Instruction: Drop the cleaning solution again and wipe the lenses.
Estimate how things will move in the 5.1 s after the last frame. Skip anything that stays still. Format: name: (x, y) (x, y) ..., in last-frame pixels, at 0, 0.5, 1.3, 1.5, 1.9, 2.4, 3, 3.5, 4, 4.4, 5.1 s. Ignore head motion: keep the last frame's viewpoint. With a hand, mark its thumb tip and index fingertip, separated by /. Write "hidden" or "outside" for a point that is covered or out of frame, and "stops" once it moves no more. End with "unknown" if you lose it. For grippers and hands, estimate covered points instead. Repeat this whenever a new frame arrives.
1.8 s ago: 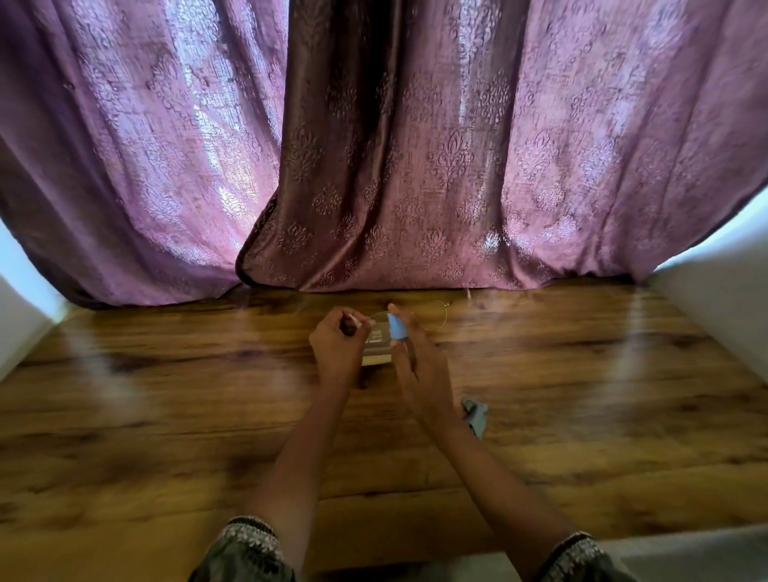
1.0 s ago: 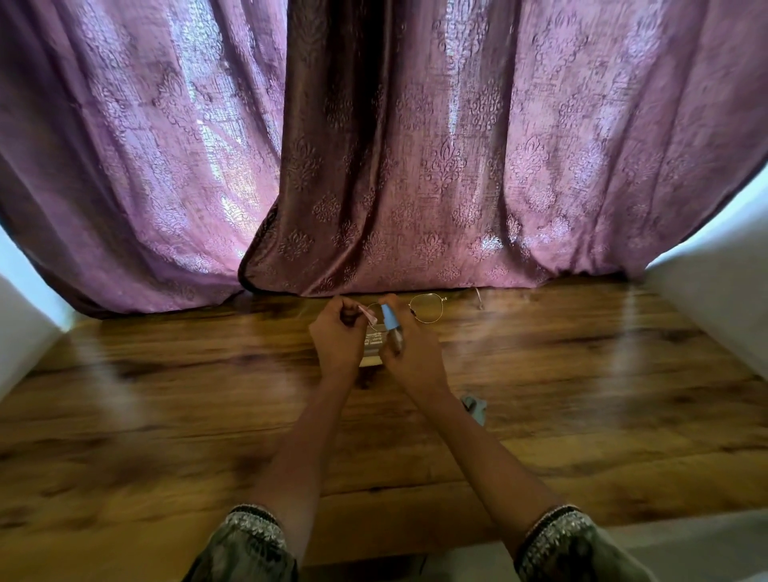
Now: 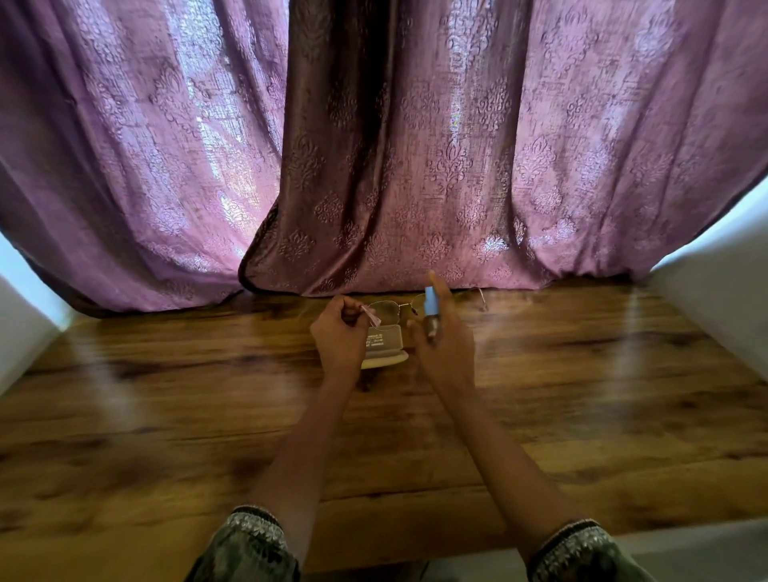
thin metal-framed glasses: (407, 306) (406, 306) (392, 301) (391, 299) (390, 299) (387, 302) (393, 304) (400, 314) (408, 310) (421, 303) (422, 297)
small spray bottle with blue top: (432, 314) (434, 317) (432, 342) (442, 340) (454, 335) (460, 348) (466, 354) stops
grey-green cleaning cloth: (473, 418) (473, 418) (473, 418) (473, 418) (473, 418) (473, 418) (473, 418) (469, 413) (425, 354) (398, 312) (398, 312)
left hand: (366, 315)/(364, 313) (365, 315)/(365, 312) (356, 312)/(353, 310) (355, 311)/(352, 308) (354, 311)/(351, 308) (354, 311)/(350, 309) (360, 314)/(355, 311) (365, 324)/(360, 323) (375, 320)/(370, 317) (383, 317)/(380, 315) (383, 308)/(380, 307)
right hand: (415, 317)/(434, 273) (428, 326)/(432, 287) (438, 349)/(441, 332) (451, 351)/(450, 338) (457, 343)/(467, 330) (468, 360)/(475, 344) (472, 377)/(486, 380) (472, 411)/(478, 409) (428, 351)/(428, 339) (406, 313)/(405, 301) (403, 319)/(400, 308)

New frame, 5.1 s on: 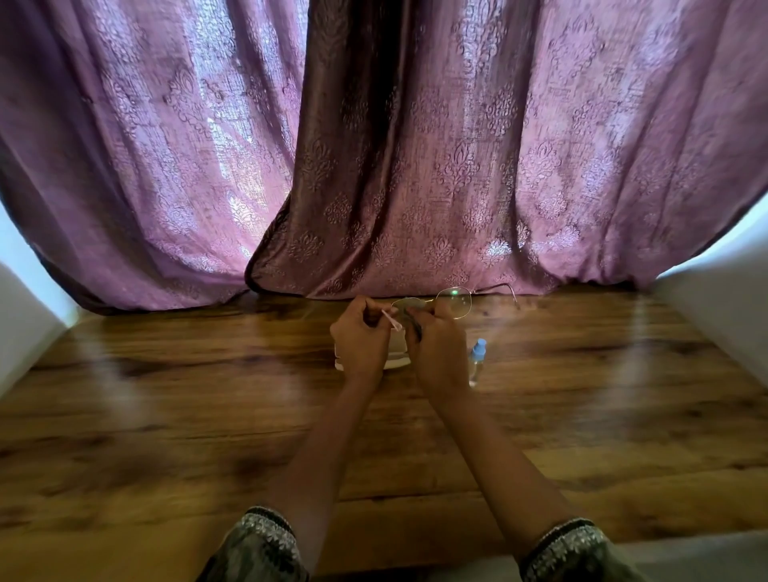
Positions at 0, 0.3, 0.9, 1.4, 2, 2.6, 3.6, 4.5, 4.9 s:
left hand: (390, 310)/(388, 310) (390, 312)/(387, 311) (389, 309)/(385, 310) (389, 305)/(384, 306) (381, 308)/(379, 310) (382, 305)/(376, 307) (378, 314)/(377, 312) stops
right hand: (410, 322)/(407, 311) (408, 329)/(406, 319) (412, 314)/(410, 310) (410, 326)/(409, 303) (399, 332)/(395, 305) (402, 344)/(400, 325) (407, 352)/(404, 324) (399, 348)/(395, 328) (394, 341)/(392, 323)

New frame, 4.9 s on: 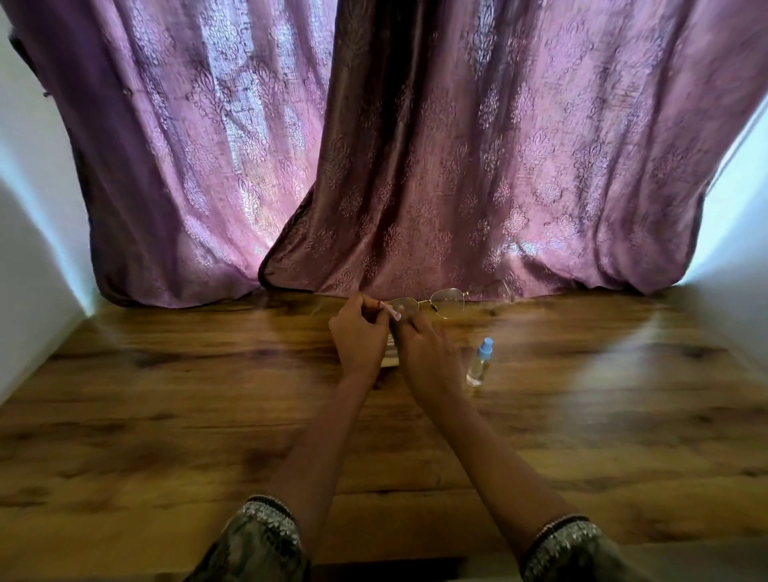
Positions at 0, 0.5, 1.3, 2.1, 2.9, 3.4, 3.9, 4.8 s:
grey-green cleaning cloth: (406, 311) (449, 308) (446, 308) (457, 315) (447, 318) (444, 316) stops
right hand: (401, 337)/(399, 320) (453, 311)/(453, 304) (445, 315)/(442, 300) (461, 327)/(461, 304) (450, 328)/(442, 309) (451, 330)/(443, 309) (446, 328)/(440, 310) (442, 324)/(433, 303)

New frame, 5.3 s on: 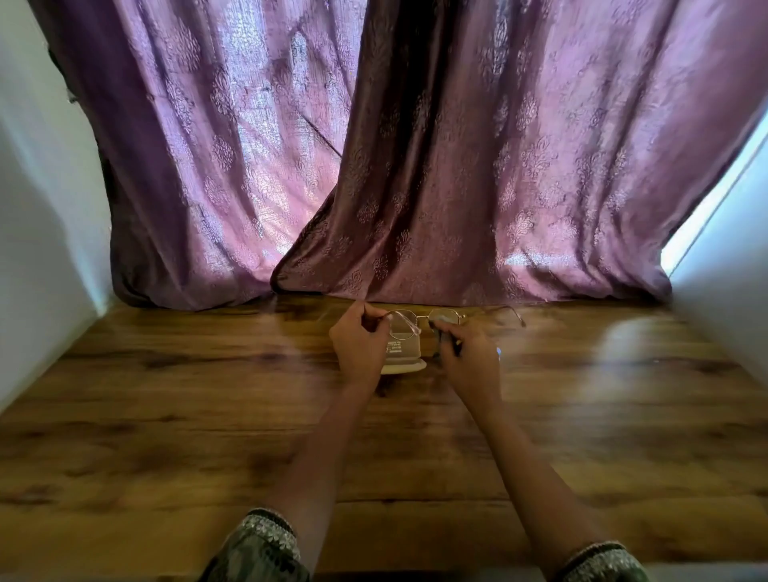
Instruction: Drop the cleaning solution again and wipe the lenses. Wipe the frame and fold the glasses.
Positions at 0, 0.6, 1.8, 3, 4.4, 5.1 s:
thin metal-framed glasses: (424, 317) (424, 344) (398, 337) (385, 336) (356, 349) (338, 347)
grey-green cleaning cloth: (444, 328) (456, 375) (410, 326) (438, 322) (441, 344) (436, 325)
left hand: (388, 318)/(386, 317) (397, 317)/(391, 317) (396, 330)/(391, 329) (387, 324)/(378, 325) (345, 302)/(344, 299) (327, 314)/(318, 324)
right hand: (446, 334)/(435, 318) (455, 360)/(450, 356) (416, 326)/(406, 306) (434, 326)/(429, 310) (436, 326)/(425, 333) (432, 299)/(419, 315)

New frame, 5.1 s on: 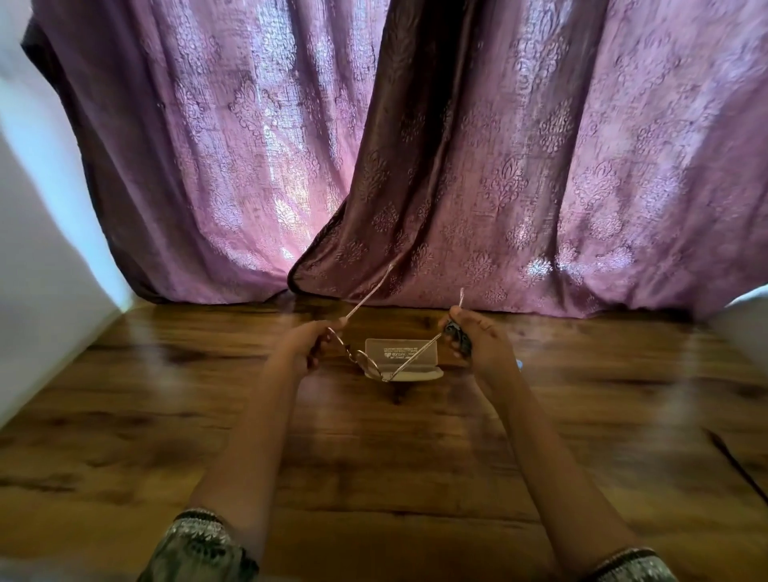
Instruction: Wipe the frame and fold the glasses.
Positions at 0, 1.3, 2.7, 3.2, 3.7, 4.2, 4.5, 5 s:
thin metal-framed glasses: (354, 353) (384, 332) (397, 327) (392, 335) (365, 344) (363, 353) (366, 343) (392, 336)
grey-green cleaning cloth: (456, 336) (434, 297) (415, 333) (420, 340) (467, 345) (471, 437) stops
left hand: (344, 318)/(335, 328) (374, 333)/(374, 335) (393, 325)/(399, 319) (383, 332)/(386, 329) (364, 328)/(368, 325) (337, 321)/(338, 317) (336, 318)/(338, 314) (353, 318)/(354, 312)
right hand: (453, 308)/(439, 325) (438, 293)/(431, 287) (417, 335)/(407, 314) (425, 338)/(412, 319) (474, 340)/(472, 325) (471, 424)/(469, 423) (454, 389)/(448, 383) (436, 332)/(438, 327)

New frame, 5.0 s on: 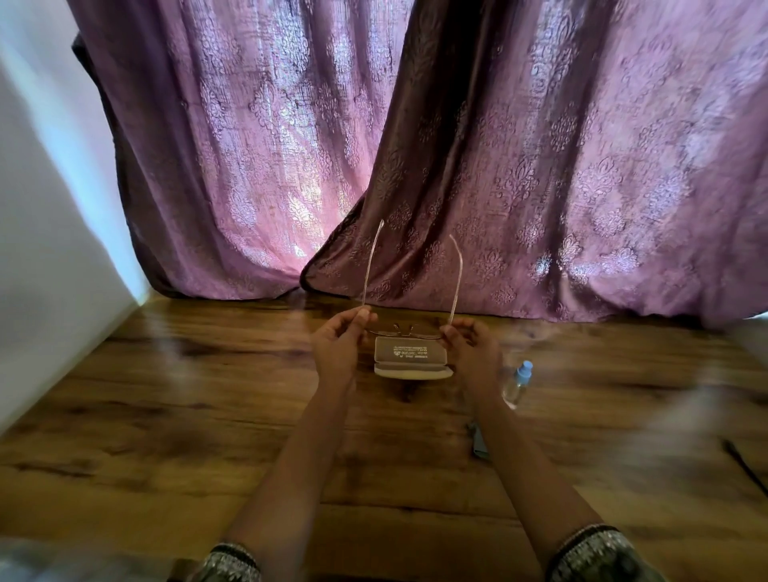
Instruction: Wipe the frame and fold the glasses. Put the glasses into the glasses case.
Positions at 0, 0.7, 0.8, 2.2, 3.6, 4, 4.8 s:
thin metal-framed glasses: (404, 334) (412, 335) (413, 335) (436, 309) (440, 309) (441, 319) (428, 341)
left hand: (366, 315)/(367, 309) (373, 316)/(372, 298) (375, 316)/(373, 296) (391, 305)/(398, 303) (363, 346)/(360, 353) (376, 360)/(370, 373) (368, 388)/(367, 381)
right hand: (448, 331)/(450, 325) (460, 332)/(453, 324) (461, 331)/(453, 323) (482, 311)/(475, 303) (481, 311)/(477, 308) (480, 321)/(474, 318) (466, 345)/(464, 342)

